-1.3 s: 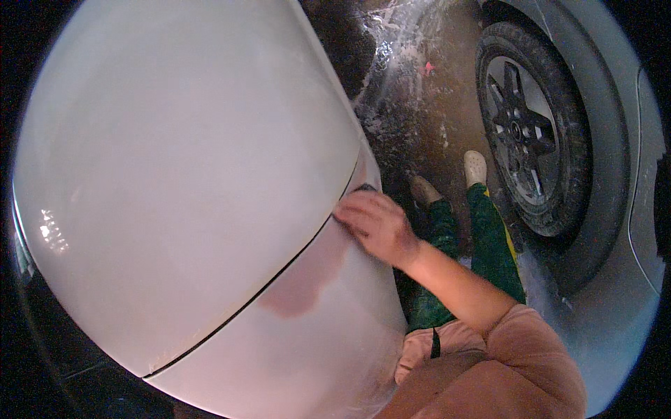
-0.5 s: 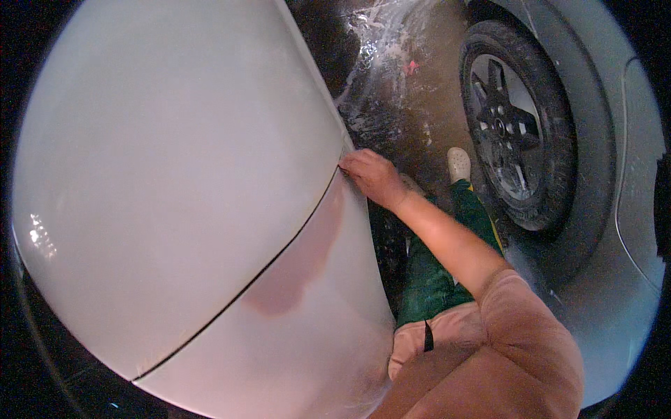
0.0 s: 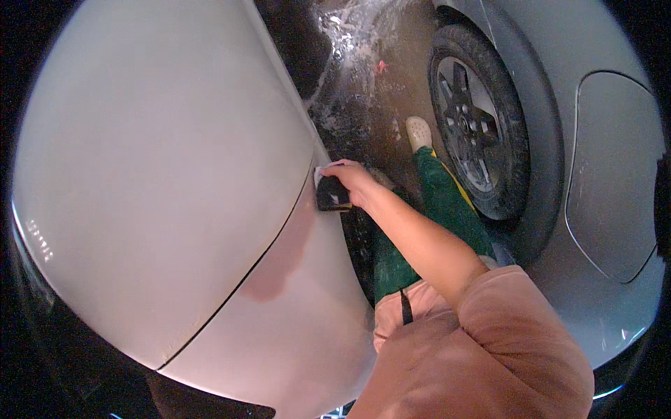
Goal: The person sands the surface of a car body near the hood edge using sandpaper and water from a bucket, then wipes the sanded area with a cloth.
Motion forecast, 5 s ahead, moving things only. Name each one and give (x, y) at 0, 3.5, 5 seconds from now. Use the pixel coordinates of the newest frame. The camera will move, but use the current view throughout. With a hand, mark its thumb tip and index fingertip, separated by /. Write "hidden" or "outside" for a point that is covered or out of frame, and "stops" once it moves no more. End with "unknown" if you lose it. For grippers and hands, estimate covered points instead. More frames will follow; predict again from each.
small dark sandpaper with pale backing: (331, 192) (319, 207) (318, 175)
right hand: (321, 170)/(323, 169) (307, 194)/(316, 185) (332, 181)/(315, 158)

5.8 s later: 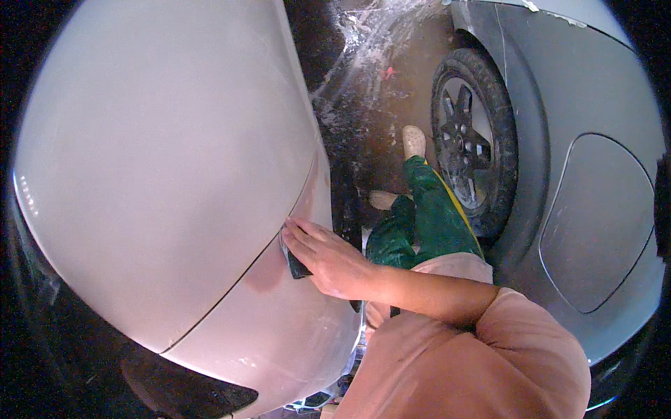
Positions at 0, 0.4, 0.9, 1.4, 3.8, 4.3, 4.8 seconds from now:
small dark sandpaper with pale backing: (297, 263) (299, 229) (285, 239) (284, 239) (323, 188) (327, 163) (339, 172)
right hand: (313, 256)/(293, 223) (316, 235)/(305, 222) (290, 243)/(285, 233) (285, 242)/(277, 235) (311, 215)/(305, 206) (323, 183)/(315, 178) (330, 154)/(328, 150)

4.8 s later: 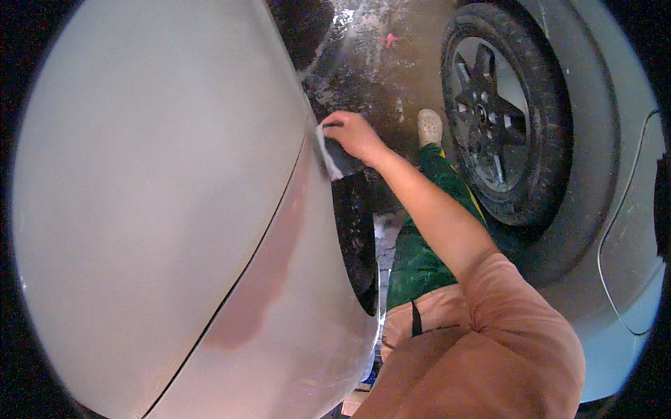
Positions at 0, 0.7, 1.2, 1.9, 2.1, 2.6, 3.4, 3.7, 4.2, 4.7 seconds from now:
small dark sandpaper with pale backing: (338, 155) (328, 144) (327, 172) (323, 294) (352, 223) (335, 179) (358, 242) (347, 256) (318, 285) (318, 303)
right hand: (324, 132)/(322, 128) (308, 129)/(309, 132) (305, 156)/(305, 159) (286, 263)/(290, 261) (326, 197)/(311, 157) (320, 169)/(304, 132) (315, 232)/(286, 188) (302, 254)/(279, 217) (264, 290)/(258, 253) (258, 305)/(219, 271)

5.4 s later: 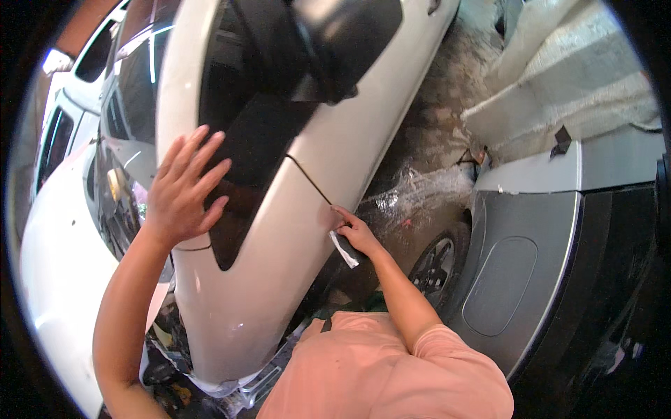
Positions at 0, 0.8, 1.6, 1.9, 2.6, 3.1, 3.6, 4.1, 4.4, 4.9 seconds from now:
small dark sandpaper with pale backing: (347, 247) (373, 267) (328, 308) (258, 359) (219, 398) (226, 401) (173, 340) (167, 352) stops
left hand: (216, 196)/(222, 163) (203, 208)/(204, 172) (259, 256)/(247, 237) (247, 365)/(232, 351) (219, 391)/(208, 388) (236, 408)/(231, 407) outside/(317, 417) outside outside (239, 414)/(246, 415)
right hand: (338, 232)/(333, 207) (376, 254)/(373, 247) (330, 295)/(324, 286) (254, 353)/(248, 346) (215, 389)/(210, 390) (222, 391)/(218, 390) (165, 329)/(163, 325) (212, 391)/(205, 382) (237, 399)/(234, 390) (246, 384)/(238, 367)

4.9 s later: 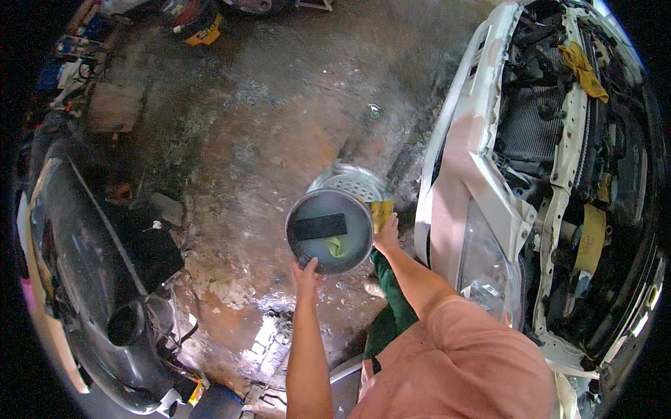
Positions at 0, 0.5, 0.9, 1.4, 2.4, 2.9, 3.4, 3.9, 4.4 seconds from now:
yellow-backed black sandpaper sheet: (382, 215) (391, 211) (377, 218) (320, 247) (323, 248) (349, 292) (382, 357) outside outside
black rectangular sanding block: (319, 226) (319, 226) (319, 226) (320, 219) (359, 238) (377, 297) (395, 387) outside outside
left hand: (315, 259)/(300, 253) (315, 263)/(301, 248) (319, 251)/(299, 244) (311, 244)/(317, 236) (322, 243)/(328, 238) (351, 288)/(363, 270) (398, 346)/(399, 337) (393, 418)/(395, 414) outside/(414, 416)
right hand: (367, 233)/(396, 212) (395, 226)/(397, 223) (387, 236)/(387, 228) (339, 230)/(335, 214) (343, 251)/(377, 238) (374, 309)/(400, 293) (409, 401)/(415, 386) outside/(409, 417) outside

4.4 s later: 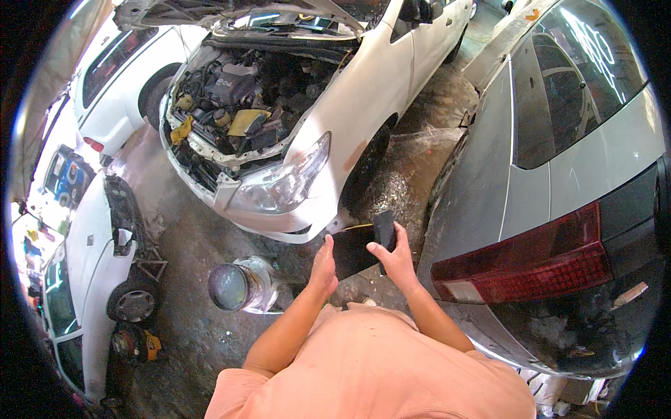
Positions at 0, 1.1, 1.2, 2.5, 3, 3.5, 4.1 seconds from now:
yellow-backed black sandpaper sheet: (353, 250) (363, 233) (363, 233) (350, 245) (346, 254) stops
black rectangular sanding block: (385, 237) (349, 265) (349, 266) (359, 253) (369, 259) (364, 242) (364, 244)
right hand: (373, 243)/(389, 222) (345, 289)/(348, 258) (344, 290)/(348, 259) (345, 271)/(363, 236) (362, 257)/(362, 236) (354, 256)/(375, 226) (353, 261)/(368, 228)

